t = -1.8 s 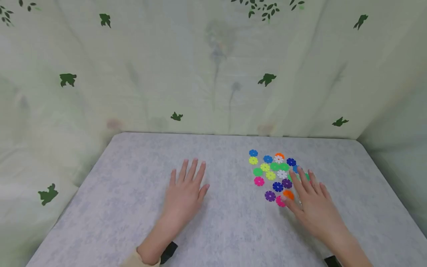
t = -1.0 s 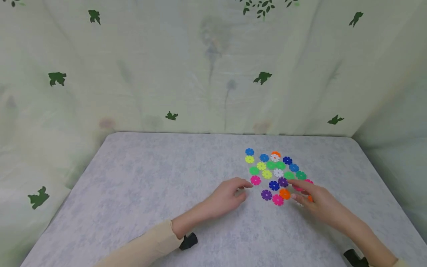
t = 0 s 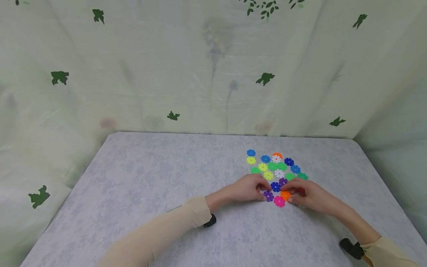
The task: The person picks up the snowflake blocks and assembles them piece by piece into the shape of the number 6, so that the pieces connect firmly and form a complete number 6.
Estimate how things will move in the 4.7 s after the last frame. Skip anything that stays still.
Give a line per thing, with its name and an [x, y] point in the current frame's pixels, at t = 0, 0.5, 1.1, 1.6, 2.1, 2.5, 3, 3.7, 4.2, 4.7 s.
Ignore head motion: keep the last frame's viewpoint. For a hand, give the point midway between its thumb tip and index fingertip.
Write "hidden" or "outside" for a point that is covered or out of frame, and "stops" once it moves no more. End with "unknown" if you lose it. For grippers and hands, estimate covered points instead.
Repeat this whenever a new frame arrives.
purple snowflake block: [268, 196] [268, 200] [254, 188] [238, 185] [232, 188] [234, 193] [232, 196] [231, 194] [229, 192] [228, 191]
orange snowflake block: [286, 195] [288, 196] [280, 192] [267, 186] [252, 187] [247, 190] [242, 194] [240, 194] [237, 191] [236, 190]
left hand: [262, 195] [261, 198] [248, 186] [232, 181] [225, 183] [227, 188] [226, 191] [227, 190] [224, 187] [224, 187]
right hand: [278, 195] [279, 197] [273, 191] [260, 184] [247, 186] [242, 191] [238, 196] [239, 191] [252, 184] [266, 191]

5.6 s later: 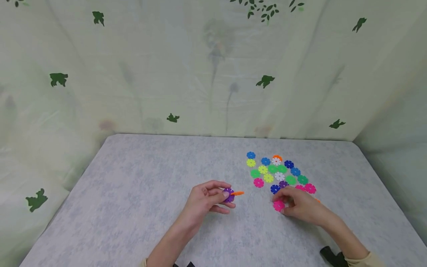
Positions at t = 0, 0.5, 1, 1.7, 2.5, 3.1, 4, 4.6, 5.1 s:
purple snowflake block: [229, 195] [228, 195] [229, 194] [229, 196] [230, 197] [232, 203] [222, 213] [219, 210] [220, 210]
orange snowflake block: [238, 194] [237, 194] [238, 194] [239, 195] [239, 197] [240, 199] [226, 205] [224, 201] [224, 201]
pink snowflake block: [279, 205] [282, 206] [273, 198] [257, 193] [250, 196] [247, 197] [234, 197] [231, 194] [231, 193]
right hand: [271, 207] [274, 206] [267, 195] [253, 189] [244, 193] [242, 192] [238, 196] [256, 188] [254, 183]

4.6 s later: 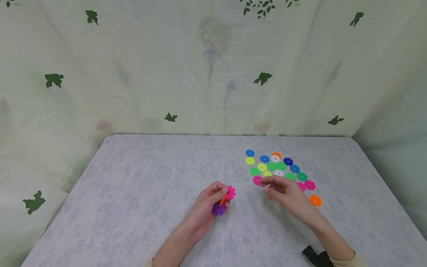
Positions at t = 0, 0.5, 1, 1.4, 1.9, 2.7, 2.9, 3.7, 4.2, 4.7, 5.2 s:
orange snowflake block: [223, 200] [224, 200] [222, 199] [222, 199] [220, 199] [220, 199] [220, 201] [223, 207] [222, 208] stops
pink snowflake block: [230, 193] [230, 192] [228, 192] [228, 191] [225, 189] [224, 191] [226, 193] [230, 198] [229, 199] stops
pink snowflake block: [258, 180] [258, 180] [257, 180] [258, 181] [260, 181] [251, 193] [248, 193] [240, 196] [238, 198] [234, 199] [234, 200]
right hand: [255, 186] [253, 181] [251, 181] [251, 183] [253, 182] [243, 191] [241, 191] [235, 197] [234, 199] [231, 200] [231, 203]

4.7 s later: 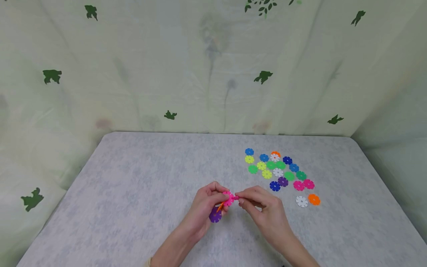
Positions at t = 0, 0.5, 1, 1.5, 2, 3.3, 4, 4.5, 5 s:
pink snowflake block: [234, 197] [234, 198] [236, 196] [234, 196] [228, 191] [228, 191] [230, 189] [226, 187] [229, 190]
dark blue snowflake block: [275, 186] [275, 186] [275, 186] [275, 186] hidden [275, 188] [275, 191] [272, 191] [258, 189]
left hand: [223, 193] [224, 194] [228, 191] [230, 192] [223, 187] stops
right hand: [231, 199] [230, 201] [233, 194] [238, 191] [254, 181] [270, 188] [269, 191] [266, 190] [252, 186]

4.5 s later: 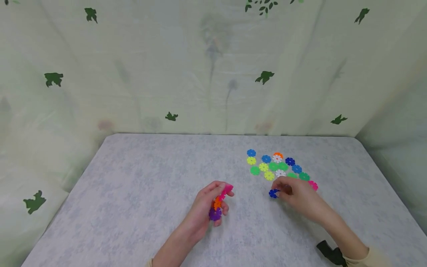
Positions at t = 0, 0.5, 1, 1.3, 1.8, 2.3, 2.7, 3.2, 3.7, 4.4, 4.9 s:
purple snowflake block: [216, 214] [218, 216] [220, 219] [218, 221] [218, 222] [220, 226] [225, 226] [221, 229] [218, 227] [218, 226] [215, 226]
orange snowflake block: [218, 204] [220, 206] [222, 210] [221, 211] [222, 213] [223, 215] [225, 217] [220, 219] [217, 217] stops
pink snowflake block: [222, 197] [225, 198] [228, 203] [227, 205] [225, 208] [228, 210] [228, 208] [223, 209] [219, 206] stops
pink snowflake block: [228, 189] [230, 192] [235, 196] [234, 199] [233, 202] [235, 205] [235, 202] [228, 203] [223, 198] stops
dark blue snowflake block: [274, 194] [260, 192] [248, 193] [246, 197] [243, 199] [243, 199] [241, 193] [235, 195] [228, 191] stops
left hand: [223, 186] [225, 188] [228, 192] [228, 195] [229, 198] [233, 198] [233, 195] [227, 196] [219, 191] stops
right hand: [268, 192] [254, 189] [244, 188] [240, 193] [237, 196] [236, 194] [239, 190] [241, 190] [263, 185] [304, 191] [312, 200]

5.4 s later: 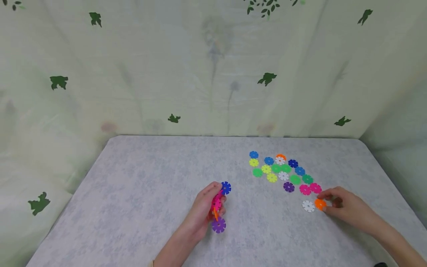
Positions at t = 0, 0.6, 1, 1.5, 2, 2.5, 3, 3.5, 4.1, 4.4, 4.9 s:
purple snowflake block: [219, 225] [226, 224] [228, 226] [231, 230] [233, 232] [235, 235] [233, 242] [234, 243] [241, 240] [240, 236] [241, 226]
orange snowflake block: [216, 214] [221, 215] [223, 216] [226, 219] [229, 221] [231, 225] [231, 231] [231, 232] [234, 230] [232, 227] [232, 219]
pink snowflake block: [217, 204] [218, 205] [219, 207] [222, 210] [224, 211] [226, 213] [227, 219] [228, 220] [228, 220] [226, 216] [225, 212]
pink snowflake block: [220, 195] [222, 195] [223, 196] [227, 199] [228, 201] [231, 203] [233, 209] [234, 210] [230, 207] [228, 204] [224, 200]
dark blue snowflake block: [225, 188] [227, 186] [227, 188] [232, 191] [233, 193] [235, 196] [239, 202] [239, 203] [233, 199] [230, 195] [224, 191]
orange snowflake block: [321, 204] [321, 207] [322, 204] [295, 198] [273, 196] [259, 196] [250, 200] [248, 201] [242, 195] [238, 191] [232, 184]
left hand: [217, 189] [219, 189] [220, 190] [224, 193] [226, 194] [228, 197] [233, 203] [233, 204] [228, 201] [225, 197] [219, 190]
right hand: [313, 203] [313, 208] [314, 202] [289, 196] [268, 194] [253, 195] [247, 199] [244, 204] [249, 194] [267, 187] [291, 195]

